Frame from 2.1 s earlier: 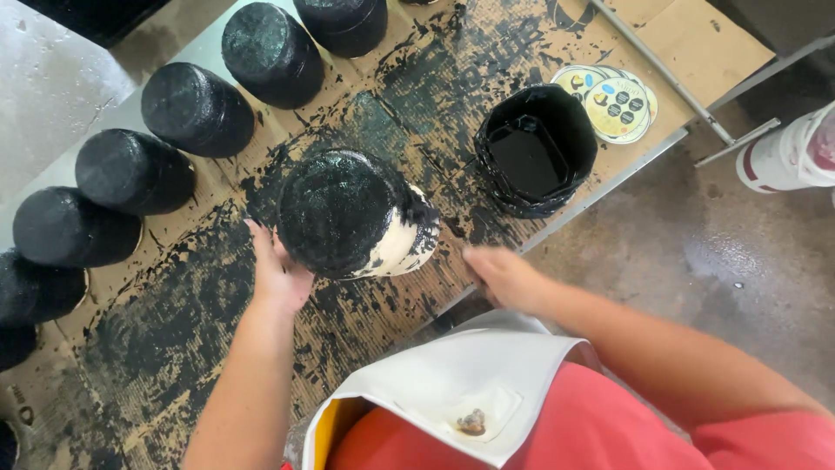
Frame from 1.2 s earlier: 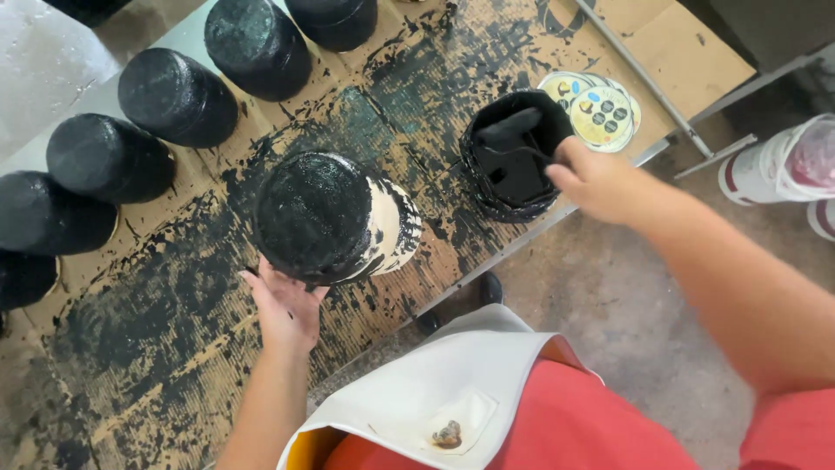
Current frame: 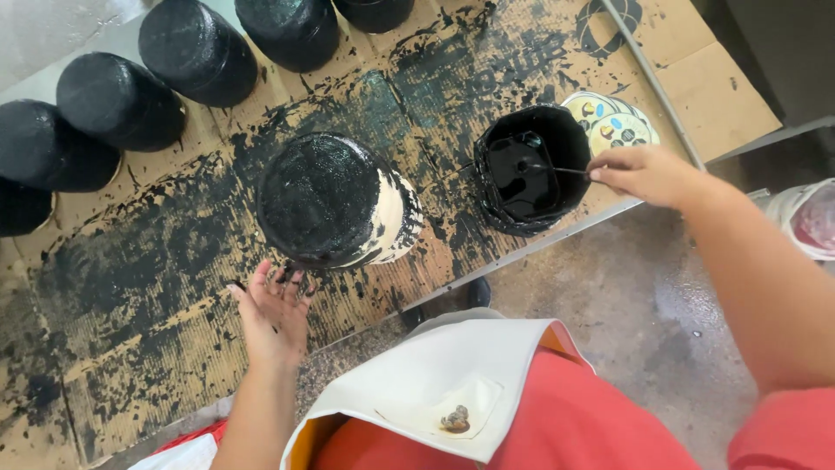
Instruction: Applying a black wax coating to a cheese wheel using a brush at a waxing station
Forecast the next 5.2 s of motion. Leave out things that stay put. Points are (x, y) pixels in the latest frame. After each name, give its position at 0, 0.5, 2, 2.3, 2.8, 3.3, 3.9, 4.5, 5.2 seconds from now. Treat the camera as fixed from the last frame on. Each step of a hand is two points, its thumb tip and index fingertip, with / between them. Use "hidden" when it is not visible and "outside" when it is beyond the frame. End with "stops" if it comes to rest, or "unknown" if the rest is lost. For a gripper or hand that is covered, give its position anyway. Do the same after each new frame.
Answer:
small paint roller with wire handle: (538, 167) (536, 207) (410, 194) (416, 220) (417, 237) (408, 240) (402, 255) (410, 256) (367, 263)
left hand: (227, 289)/(270, 260) (226, 286)/(269, 267) (233, 211)/(264, 194) (228, 199)/(260, 184) (230, 196)/(263, 177) (227, 222)/(265, 193) (232, 220)/(261, 198) (195, 254)/(230, 231) (194, 289)/(224, 262)
right hand: (595, 174)/(590, 181) (575, 211)/(566, 206) (435, 237)/(433, 224) (448, 267)/(443, 262) (449, 279)/(442, 274) (442, 280)/(437, 280) (436, 297)/(432, 292) (459, 287)/(451, 279) (420, 300)/(413, 295)

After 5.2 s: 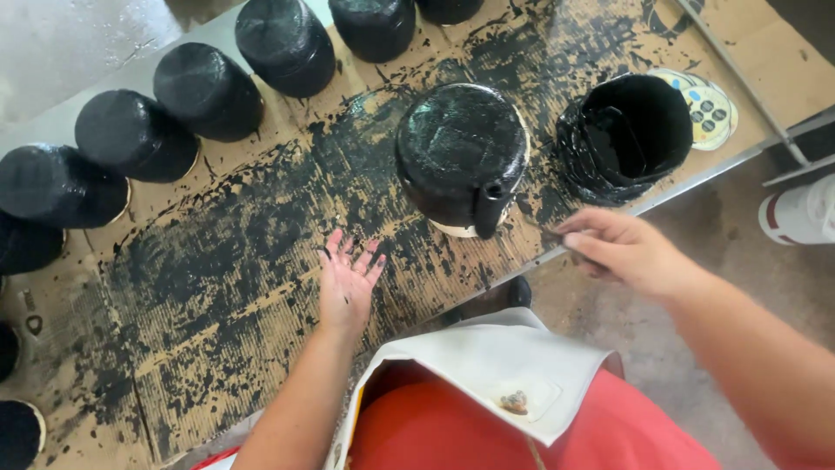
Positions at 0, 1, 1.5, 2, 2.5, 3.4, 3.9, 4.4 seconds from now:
small paint roller with wire handle: (506, 211) (471, 234) (498, 236) (524, 220) (547, 125) (554, 157) (521, 197) (529, 123)
left hand: (318, 250)/(338, 229) (305, 272)/(329, 255) (319, 257)/(341, 242) (350, 247)/(369, 235) (376, 235)/(394, 222) (359, 160)/(379, 150) (366, 147)/(389, 133) (366, 143)/(389, 128)
right hand: (569, 241)/(556, 240) (513, 268)/(508, 252) (553, 262)/(547, 245) (572, 262)/(568, 246) (577, 163)/(573, 150) (585, 198)/(579, 188) (559, 245)/(555, 231) (554, 168)/(549, 157)

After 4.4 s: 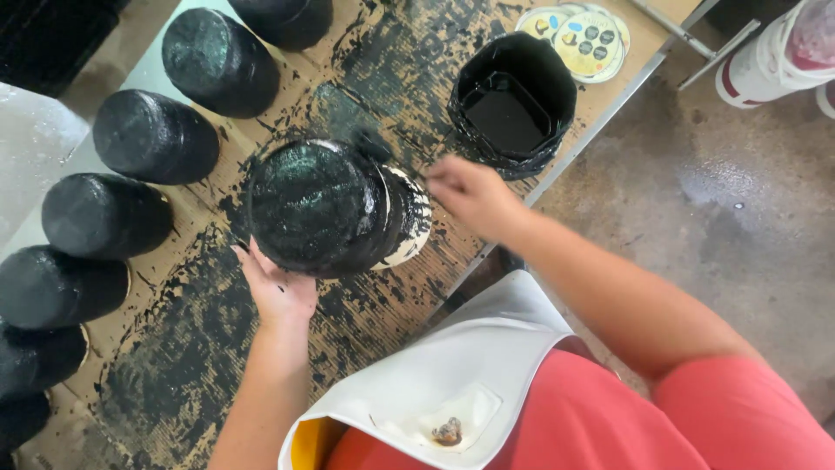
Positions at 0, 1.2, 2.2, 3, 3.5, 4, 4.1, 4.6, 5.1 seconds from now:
small paint roller with wire handle: (389, 159) (411, 203) (455, 107) (452, 167) (442, 132) (440, 188) (435, 202) (419, 254) (423, 219)
left hand: (237, 245)/(258, 215) (243, 240)/(254, 215) (277, 311)/(301, 288) (321, 323)/(339, 298) (334, 349)/(348, 320) (344, 354)/(356, 328) (347, 359)/(359, 332) (364, 355)/(372, 329) (370, 350)/(377, 322)
right hand: (433, 194)/(425, 184) (465, 236)/(472, 236) (464, 176)/(465, 170) (482, 225)/(474, 220) (458, 175)/(452, 176) (473, 194)/(467, 193) (472, 202)/(464, 199) (458, 226)/(448, 225) (480, 168)/(470, 167)

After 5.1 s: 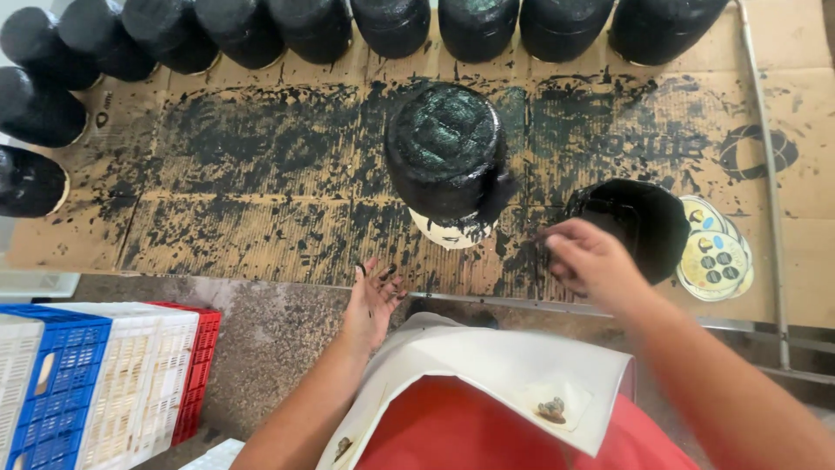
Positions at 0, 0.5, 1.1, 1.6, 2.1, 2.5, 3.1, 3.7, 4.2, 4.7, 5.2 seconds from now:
small paint roller with wire handle: (506, 213) (645, 272) (610, 275) (532, 204) (489, 168) (453, 139) (453, 139) hidden hidden hidden hidden
black-coated cheese wheel: (445, 150) (445, 150) (445, 150) (445, 150) (449, 155) (435, 144) (447, 154) (466, 168) (443, 164) (248, 170) (133, 144)
left hand: (356, 266)/(377, 258) (371, 253)/(391, 251) (359, 210)/(387, 205) (350, 133)/(388, 142) (359, 97)/(407, 140) (355, 107)/(399, 144) (369, 117)/(410, 144) (370, 95)/(415, 140) (342, 133)/(378, 145) (158, 191)/(184, 181) (84, 173)/(108, 166)
right hand: (555, 242)/(549, 236) (653, 328)/(654, 320) (611, 320)/(606, 319) (588, 279)/(586, 266) (524, 179)/(512, 186) (631, 251)/(623, 264) (543, 228)/(546, 220) (542, 177)/(524, 186) (520, 139)/(509, 147) (301, 136)/(301, 145) (140, 105)/(152, 118)

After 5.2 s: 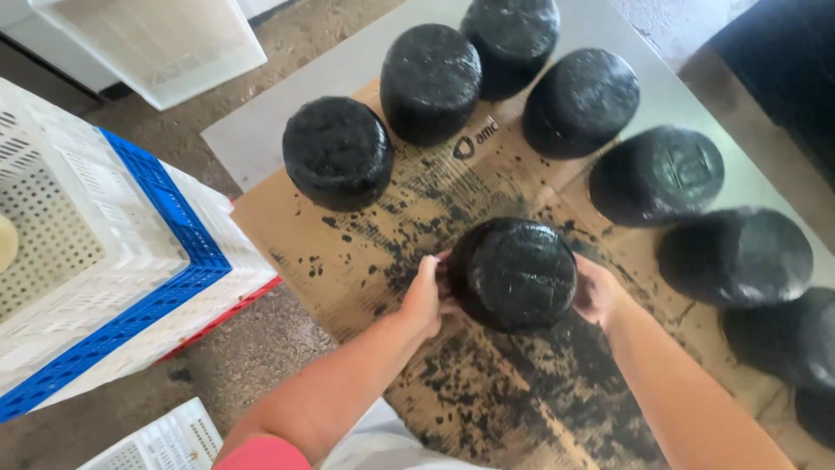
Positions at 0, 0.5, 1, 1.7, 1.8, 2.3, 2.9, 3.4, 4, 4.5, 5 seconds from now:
black-coated cheese wheel: (511, 274) (495, 180) (499, 171) stops
pale yellow cheese wheel: (5, 243) (5, 243) (5, 243) (5, 243) (5, 243) (5, 243) outside (11, 252) (19, 262) (180, 406) outside
left hand: (436, 257)/(454, 254) (437, 173)/(446, 172) (437, 169)/(446, 179) (404, 309)/(400, 288) (393, 343)/(387, 319) (245, 459)/(247, 439) outside outside outside outside/(82, 331) outside
right hand: (565, 252)/(547, 255) (532, 161)/(525, 171) (542, 144)/(537, 153) (579, 380)/(569, 371) (570, 406)/(560, 392) (481, 461)/(474, 444) (219, 328)/(219, 318) outside outside/(45, 223) (154, 306)/(215, 313) outside

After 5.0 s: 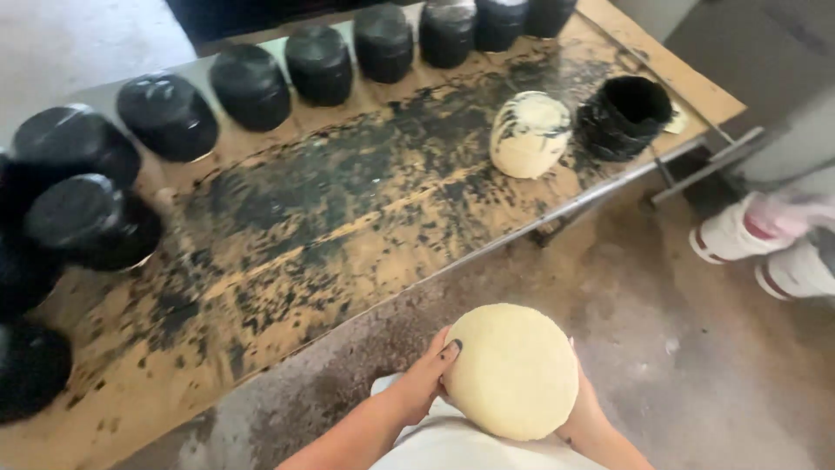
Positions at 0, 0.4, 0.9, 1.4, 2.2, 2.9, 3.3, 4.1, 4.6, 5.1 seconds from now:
small paint roller with wire handle: hidden hidden hidden (656, 115) (663, 89) (633, 99) (665, 90) (672, 84) (617, 34) (611, 30)
pale yellow cheese wheel: (510, 371) (588, 192) (572, 59) stops
left hand: (454, 342)/(460, 327) (536, 163)/(541, 152) (536, 41)/(529, 46) (515, 99)/(500, 99) (545, 168)/(523, 173) (554, 184)/(530, 188) (563, 169)/(538, 173) (554, 183)/(532, 186) (528, 192)/(502, 200) (508, 185)/(485, 190)
right hand: (519, 227)/(501, 252) (626, 83)/(588, 123) (606, 5)/(580, 39) (669, 119)/(674, 121) (694, 85)/(680, 86) (650, 98)/(638, 104) (699, 74)/(685, 80) (701, 92)/(690, 94) (662, 12)/(645, 13) outside/(642, 4)

